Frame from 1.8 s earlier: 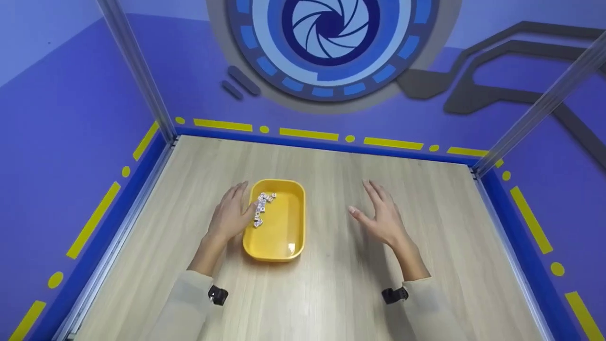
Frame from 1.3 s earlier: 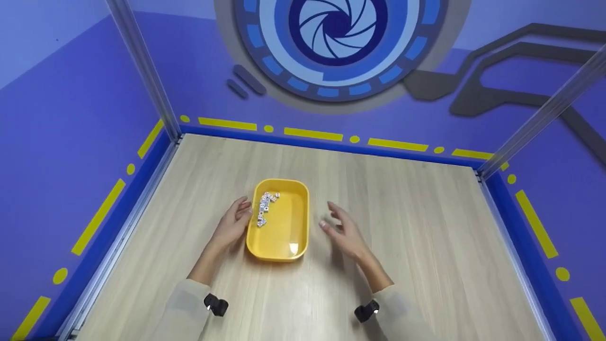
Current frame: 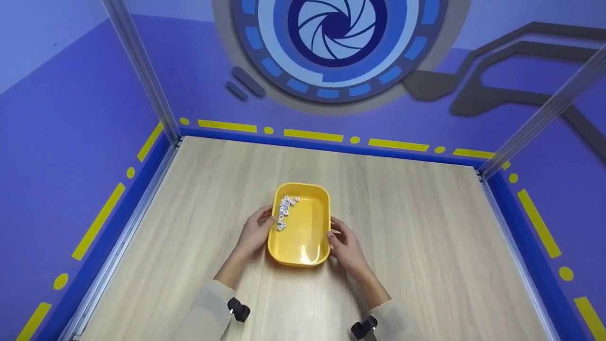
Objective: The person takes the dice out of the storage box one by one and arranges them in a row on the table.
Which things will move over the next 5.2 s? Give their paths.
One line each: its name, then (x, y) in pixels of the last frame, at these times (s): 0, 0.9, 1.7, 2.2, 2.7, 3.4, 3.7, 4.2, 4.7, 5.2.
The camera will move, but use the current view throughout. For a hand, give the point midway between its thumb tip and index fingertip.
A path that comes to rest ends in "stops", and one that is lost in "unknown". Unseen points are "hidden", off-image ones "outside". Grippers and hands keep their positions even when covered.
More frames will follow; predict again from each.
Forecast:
small white die: hidden hidden hidden hidden hidden (323, 200) (343, 205) (347, 217) stops
right hand: (332, 227) (290, 214) (288, 226) (287, 230) (289, 226) (325, 203) (346, 209) (350, 220) stops

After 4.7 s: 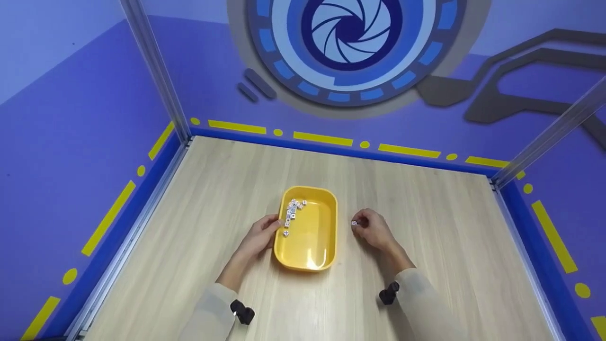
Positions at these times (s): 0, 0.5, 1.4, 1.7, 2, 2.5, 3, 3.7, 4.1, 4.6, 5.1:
small white die: hidden hidden hidden hidden hidden (291, 225) (341, 214) (359, 224) stops
right hand: (357, 226) (354, 226) (292, 229) (290, 235) (290, 238) (297, 230) (343, 217) (361, 228) (360, 228) (360, 228) (344, 211)

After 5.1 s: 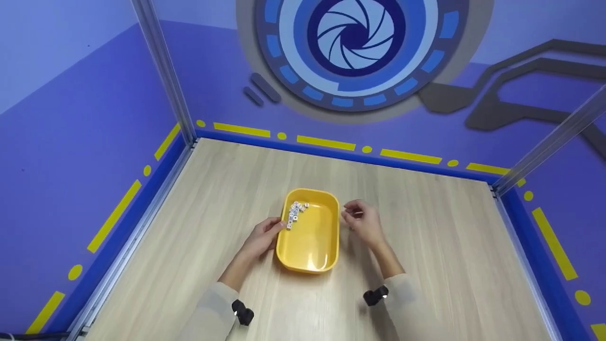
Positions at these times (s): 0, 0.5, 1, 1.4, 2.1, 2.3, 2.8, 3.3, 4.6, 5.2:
small white die: hidden hidden hidden hidden hidden hidden hidden (296, 217) (365, 228) (364, 228)
right hand: (346, 214) (301, 214) (296, 225) (294, 229) (293, 231) (293, 230) (294, 233) (300, 221) (366, 231) (366, 231)

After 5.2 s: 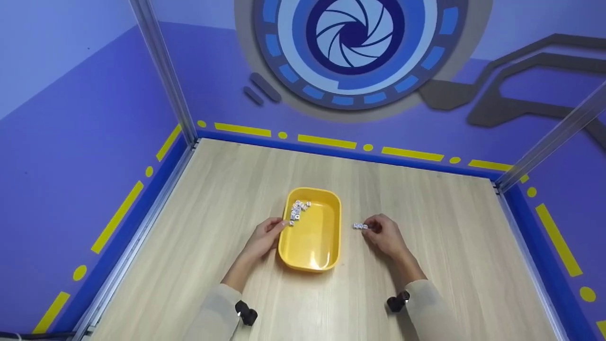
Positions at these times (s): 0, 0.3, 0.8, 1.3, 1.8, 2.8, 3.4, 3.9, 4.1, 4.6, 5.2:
small white die: hidden hidden hidden hidden hidden (330, 211) (370, 224) stops
right hand: (367, 230) (367, 218) (320, 210) (295, 224) (296, 228) (331, 215) (372, 228) (373, 232) (371, 232) (368, 232) (366, 230)

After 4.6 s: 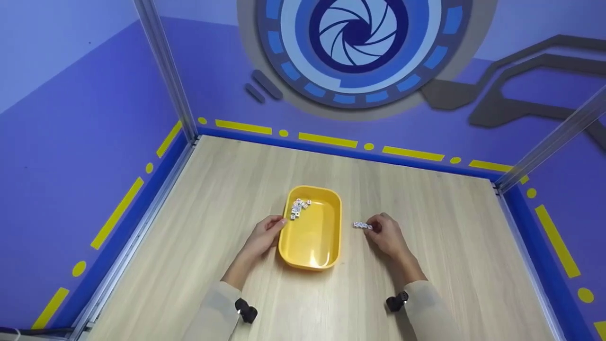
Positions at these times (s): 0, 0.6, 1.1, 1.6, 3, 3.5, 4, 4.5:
right hand: (369, 231) (366, 229) (364, 229) (370, 231) (369, 227) (326, 216) (297, 219) (296, 225)

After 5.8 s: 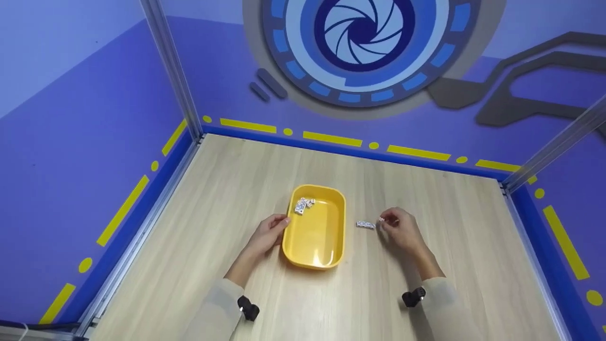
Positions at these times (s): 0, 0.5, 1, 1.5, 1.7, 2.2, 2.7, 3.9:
right hand: (383, 224) (383, 230) (381, 230) (377, 231) (377, 230) (366, 215) (316, 205) (304, 216)

